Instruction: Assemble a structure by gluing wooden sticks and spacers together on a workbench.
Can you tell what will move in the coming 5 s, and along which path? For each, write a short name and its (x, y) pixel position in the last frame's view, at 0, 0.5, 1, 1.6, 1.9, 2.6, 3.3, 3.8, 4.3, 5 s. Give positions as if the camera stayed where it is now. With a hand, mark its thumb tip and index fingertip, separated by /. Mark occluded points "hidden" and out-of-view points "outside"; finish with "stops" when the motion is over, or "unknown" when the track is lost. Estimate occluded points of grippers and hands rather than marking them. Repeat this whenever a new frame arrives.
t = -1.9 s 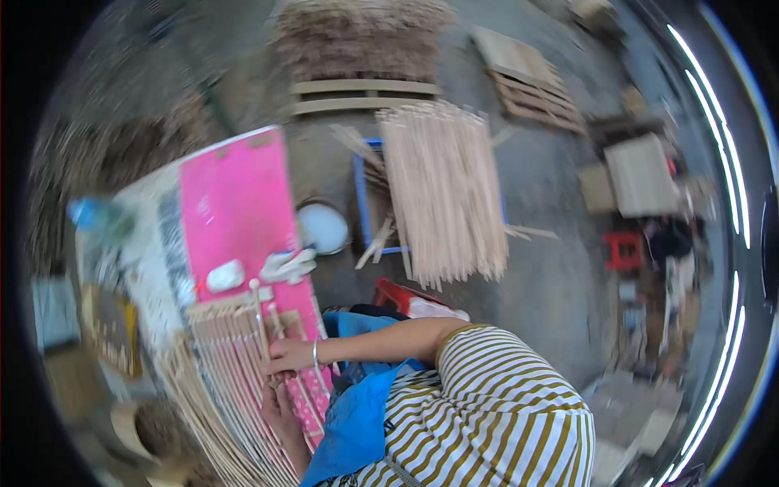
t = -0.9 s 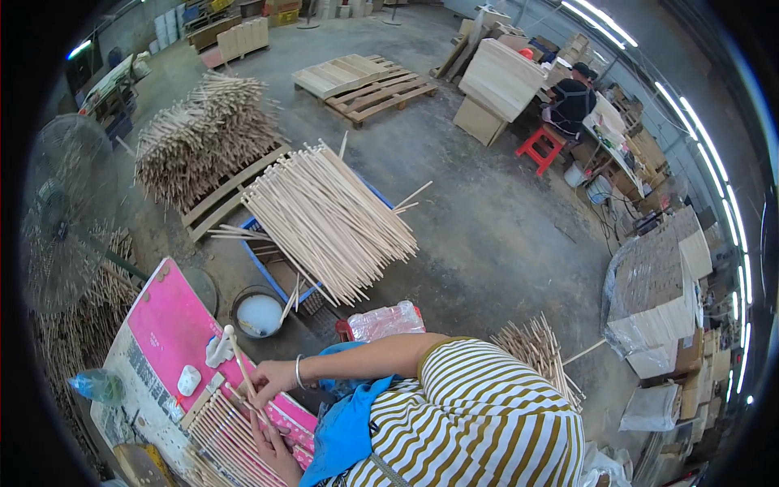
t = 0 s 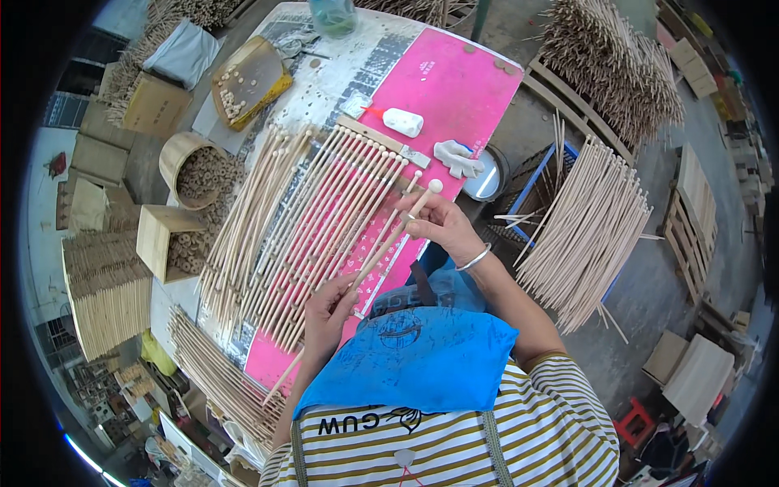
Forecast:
ball-tipped wooden stick with spacer: (357, 281) (356, 284) (361, 277) (376, 271) (380, 269) (385, 261) stops
ball-tipped wooden stick with spacer: hidden hidden hidden hidden hidden hidden (355, 242) (354, 243) (391, 200) (390, 195)
left hand: (354, 295)/(356, 276) (358, 293)/(357, 278) (376, 270)/(375, 259) (389, 260)/(388, 248) (391, 256)/(391, 248) (389, 256)/(392, 243) (377, 251)/(370, 238) (356, 246)/(355, 241) (326, 270)/(317, 250) (385, 202)/(388, 200)
right hand: (406, 226)/(397, 210) (407, 224)/(400, 216) (415, 213)/(411, 211) (421, 202)/(421, 207) (419, 205)/(424, 213) (418, 211)/(429, 215) (426, 209)/(429, 213) (428, 208)/(428, 211) (404, 165)/(399, 182) (396, 170)/(390, 184)

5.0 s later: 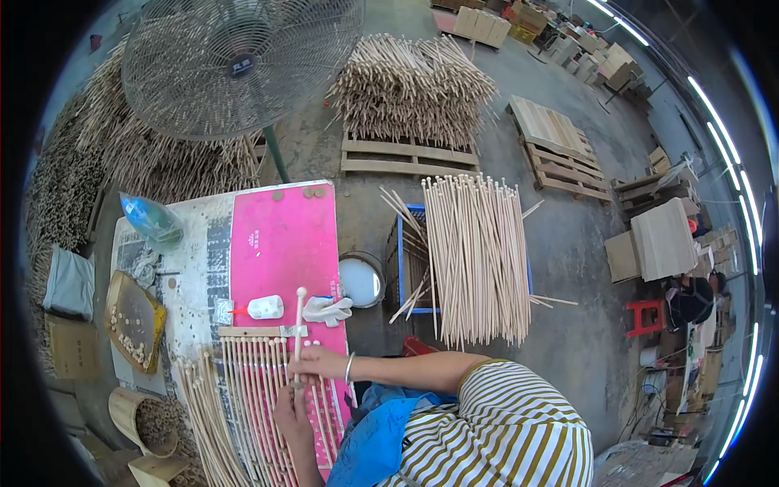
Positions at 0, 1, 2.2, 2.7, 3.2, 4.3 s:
ball-tipped wooden stick with spacer: (297, 384) (305, 433) (320, 441) (322, 430) (322, 422) (322, 422)
ball-tipped wooden stick with spacer: hidden hidden hidden (293, 429) (309, 421) (298, 423)
left hand: (297, 394)/(298, 389) (306, 438)/(305, 430) (320, 440)/(318, 436) (316, 420)/(312, 418) (314, 406)/(309, 405) (298, 427)/(290, 416)
right hand: (286, 365)/(291, 376) (287, 391)/(283, 390) (304, 378)/(300, 376) (321, 357)/(318, 355) (335, 355)/(332, 353) (309, 382)/(306, 380)

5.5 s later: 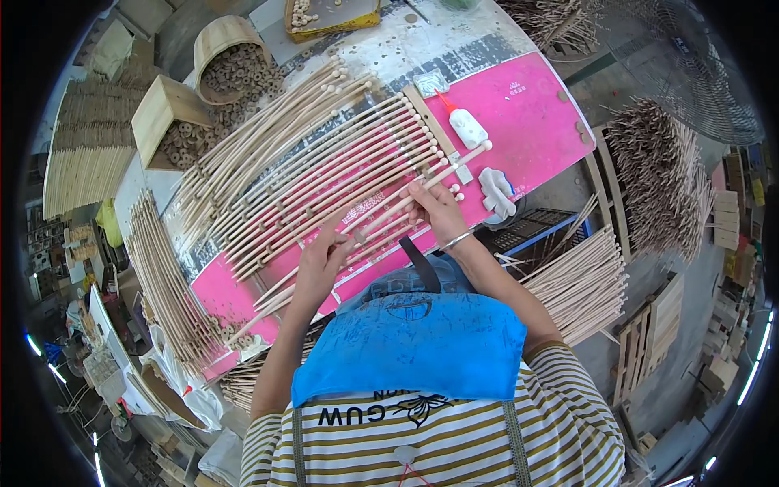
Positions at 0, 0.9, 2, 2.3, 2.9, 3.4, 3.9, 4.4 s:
ball-tipped wooden stick with spacer: (362, 231) (353, 248) (354, 256) (359, 249) (362, 229) (362, 231) (361, 223) (361, 222)
left hand: (352, 243)/(346, 212) (339, 265)/(338, 245) (346, 266)/(347, 255) (351, 249)/(351, 240) (357, 238)/(355, 232) (351, 239)/(352, 218) (345, 230)/(352, 212) (353, 234)/(351, 213)
right hand: (410, 185)/(399, 197) (425, 188)/(415, 183) (440, 193)/(436, 196) (452, 199)/(449, 196) (453, 212)/(450, 209) (451, 214)/(447, 212) stops

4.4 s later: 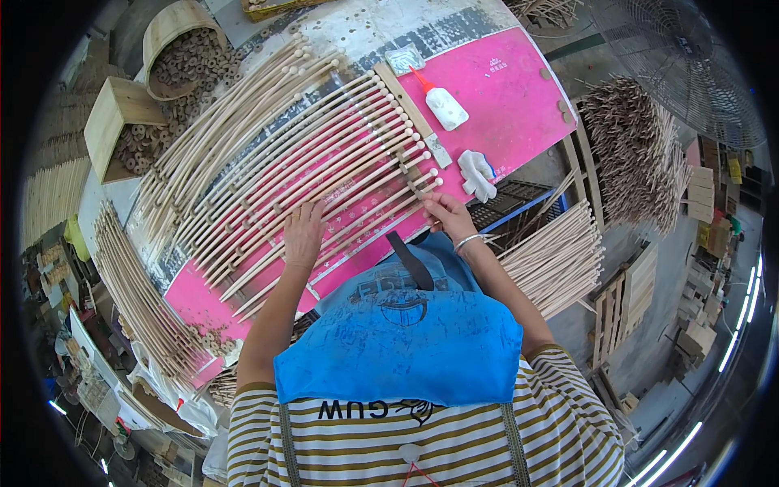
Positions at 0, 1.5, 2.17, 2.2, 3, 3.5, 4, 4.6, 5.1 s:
ball-tipped wooden stick with spacer: hidden hidden hidden hidden (319, 199) (322, 200) (323, 200) (335, 204) (359, 190)
left hand: (325, 226)/(321, 204) (334, 209)/(330, 205) (327, 209)/(329, 204) (327, 209)/(329, 204) (330, 209)/(331, 199) (308, 204)/(308, 195) (309, 203)/(310, 201) (290, 256)/(279, 229) (232, 300)/(218, 277)
right hand: (427, 202)/(421, 199) (411, 165)/(412, 154) (404, 160)/(401, 154) (403, 160)/(401, 154) (408, 161)/(407, 152) (429, 180)/(430, 174) (419, 189)/(418, 183) (366, 173)/(357, 183) (388, 156)/(374, 169)

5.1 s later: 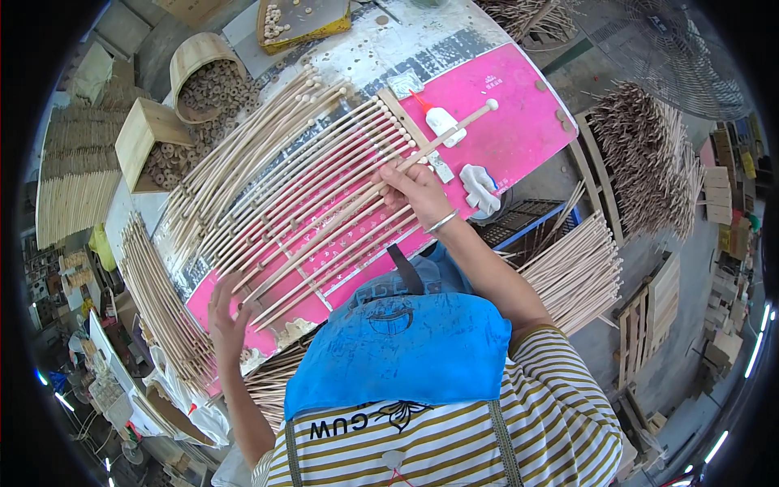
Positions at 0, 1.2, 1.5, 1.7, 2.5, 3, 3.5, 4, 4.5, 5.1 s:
ball-tipped wooden stick with spacer: (362, 201) (330, 249) (316, 261) (313, 247) (311, 205) (320, 193) (332, 185) (412, 155) (369, 177) (315, 249)
white glue bottle with red nozzle: (443, 125) (443, 125) (436, 125) (449, 117) (444, 155) (449, 190) (433, 211) (509, 201) (536, 198) (483, 223)
left hand: (246, 301)/(235, 279) (325, 266)/(324, 245) (310, 282)/(310, 264) (306, 269)/(306, 252) (301, 225)/(307, 212) (310, 213)/(309, 196) (323, 200)/(323, 198) (407, 177)/(402, 171) (359, 213)/(362, 199) (309, 265)/(307, 241)
right hand: (385, 168)/(374, 181) (400, 167)/(401, 156) (432, 141)/(454, 114) (440, 133)/(461, 115) (437, 170)/(447, 143) (436, 204)/(448, 174) (418, 221)/(428, 191) (494, 209)/(498, 187) (517, 213)/(526, 182) (479, 246)/(498, 202)

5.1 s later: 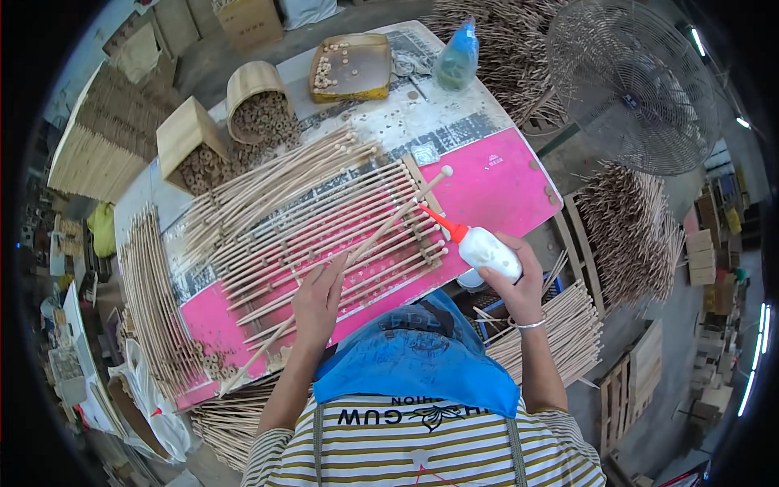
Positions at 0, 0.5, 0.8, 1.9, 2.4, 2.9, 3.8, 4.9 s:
ball-tipped wooden stick with spacer: (344, 264) (336, 274) (336, 276) (327, 280) (316, 289) (300, 300) (297, 301) (354, 283)
white glue bottle with red nozzle: (487, 252) (468, 251) (464, 251) (451, 182) stops
left hand: (338, 276)/(341, 254) (334, 285)/(335, 265) (333, 285)/(335, 267) (327, 289)/(327, 274) (315, 304)/(308, 283) (301, 304)/(286, 269) (297, 309)/(297, 297) (366, 272)/(369, 265)
right hand: (482, 272)/(498, 239) (468, 267)/(482, 236) (465, 267)/(479, 238) (443, 190)/(454, 176) (347, 251)/(339, 250) (307, 303)/(304, 295) (357, 265)/(357, 255) (421, 271)/(420, 269)

